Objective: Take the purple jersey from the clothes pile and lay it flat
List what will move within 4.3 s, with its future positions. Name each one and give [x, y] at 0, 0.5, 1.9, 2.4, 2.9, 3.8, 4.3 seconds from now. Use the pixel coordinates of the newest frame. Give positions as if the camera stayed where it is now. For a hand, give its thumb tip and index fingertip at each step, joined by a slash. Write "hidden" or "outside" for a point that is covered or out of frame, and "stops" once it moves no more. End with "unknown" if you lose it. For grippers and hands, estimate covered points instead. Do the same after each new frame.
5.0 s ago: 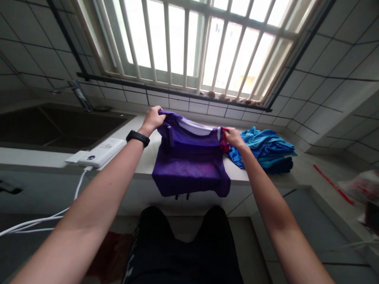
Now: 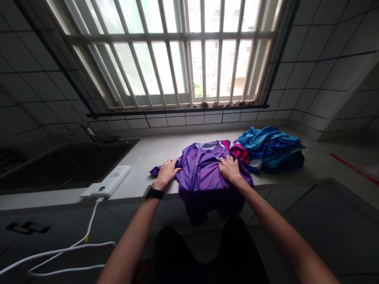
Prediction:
purple jersey: [207, 177] [197, 181] [195, 178] stops
left hand: [179, 167]/[178, 163] [174, 155]/[175, 152] [167, 155]/[169, 153] [182, 158]/[184, 155] [179, 158]/[181, 155] stops
right hand: [219, 163]/[220, 160] [219, 163]/[220, 160] [214, 156]/[211, 150] [207, 157]/[203, 155] [209, 155]/[208, 152] [239, 141]/[239, 141] [228, 154]/[229, 154]

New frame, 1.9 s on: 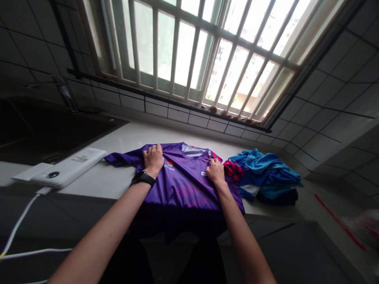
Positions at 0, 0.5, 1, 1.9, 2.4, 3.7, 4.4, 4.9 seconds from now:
pile of blue clothes: [265, 177] [265, 177] [265, 177] [265, 177] [265, 177] [265, 177] [270, 175] [275, 175]
left hand: [158, 152]/[161, 150] [175, 160]/[177, 157] [171, 159]/[173, 155] stops
right hand: [210, 167]/[208, 160] [202, 167]/[198, 163] [205, 165]/[204, 160] [241, 160]/[241, 159] [225, 170]/[226, 169] [226, 159]/[222, 159] [242, 166]/[240, 158] [263, 173]/[257, 165]

